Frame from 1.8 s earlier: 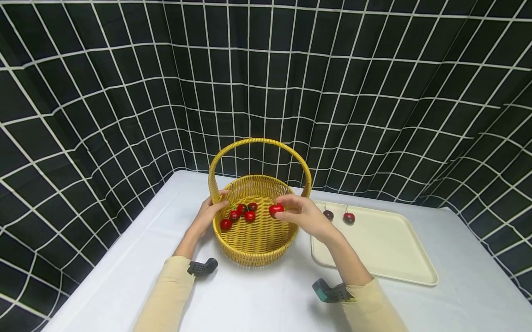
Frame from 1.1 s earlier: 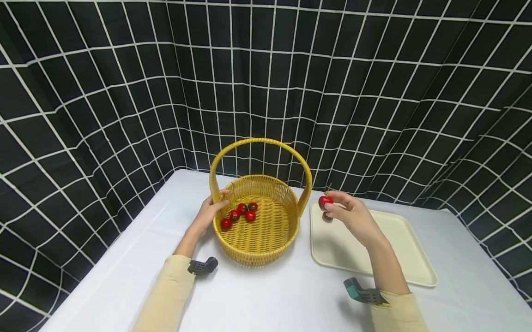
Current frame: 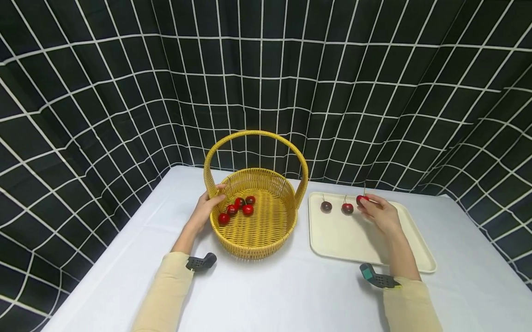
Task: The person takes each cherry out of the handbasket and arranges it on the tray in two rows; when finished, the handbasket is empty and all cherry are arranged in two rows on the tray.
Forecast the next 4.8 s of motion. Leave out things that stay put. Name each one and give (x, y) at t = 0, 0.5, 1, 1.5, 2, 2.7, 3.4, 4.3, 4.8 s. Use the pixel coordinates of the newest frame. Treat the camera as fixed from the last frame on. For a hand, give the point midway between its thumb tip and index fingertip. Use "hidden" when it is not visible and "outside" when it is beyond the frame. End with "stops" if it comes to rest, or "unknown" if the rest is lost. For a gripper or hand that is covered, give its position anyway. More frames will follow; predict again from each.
red cherry: (362, 200) (367, 209) stops
right hand: (370, 198) (376, 205) stops

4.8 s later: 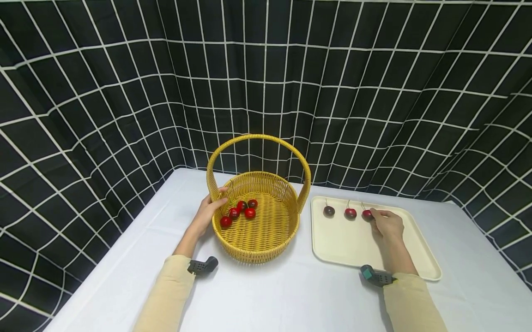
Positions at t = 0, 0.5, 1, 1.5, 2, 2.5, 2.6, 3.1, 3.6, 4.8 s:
right hand: (380, 212) (387, 211) (397, 202) (379, 199) (350, 202) (319, 201) (311, 199) (286, 187) (273, 183) (262, 187)

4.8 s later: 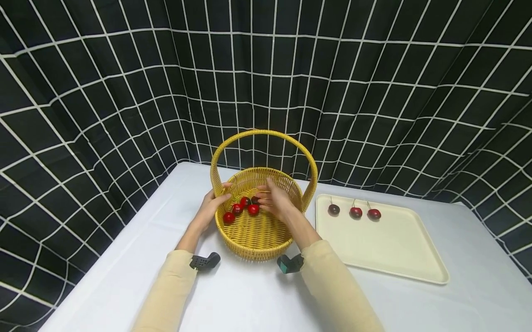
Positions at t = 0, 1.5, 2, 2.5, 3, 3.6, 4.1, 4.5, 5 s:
red cherry: (254, 209) (252, 215) (252, 216) (250, 217) (249, 215) (247, 209) (249, 204) (260, 200) (287, 195)
right hand: (267, 184) (259, 194) (257, 209) (254, 214) (251, 213) (250, 207) (252, 201) (264, 200) (291, 195)

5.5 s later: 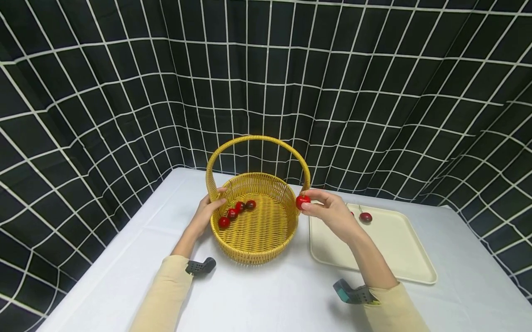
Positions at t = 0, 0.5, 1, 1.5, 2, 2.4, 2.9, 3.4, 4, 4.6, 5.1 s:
red cherry: (303, 202) (340, 201) (360, 199) (376, 203) (383, 213) (383, 220) stops
right hand: (307, 201) (346, 199) (367, 197) (383, 202) (390, 210) (390, 217) (389, 219) (390, 221) (394, 221) (397, 221) (402, 221)

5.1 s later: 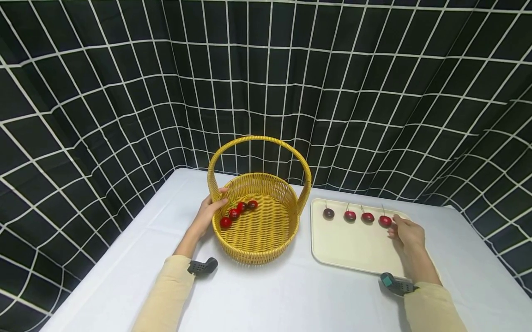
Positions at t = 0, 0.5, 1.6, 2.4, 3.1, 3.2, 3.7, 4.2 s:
right hand: (404, 221) (409, 219) (364, 214) (313, 207) (282, 196) (279, 194) (275, 186) (272, 185)

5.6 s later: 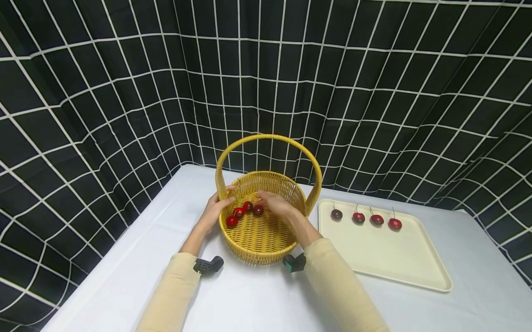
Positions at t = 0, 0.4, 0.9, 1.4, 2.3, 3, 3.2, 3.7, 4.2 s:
red cherry: (258, 210) (258, 216) (258, 215) (257, 216) (255, 210) (255, 202) (254, 198) (259, 193) (274, 201)
right hand: (262, 194) (260, 198) (270, 196) (265, 212) (257, 211) (258, 201) (257, 198) (263, 192) (279, 199)

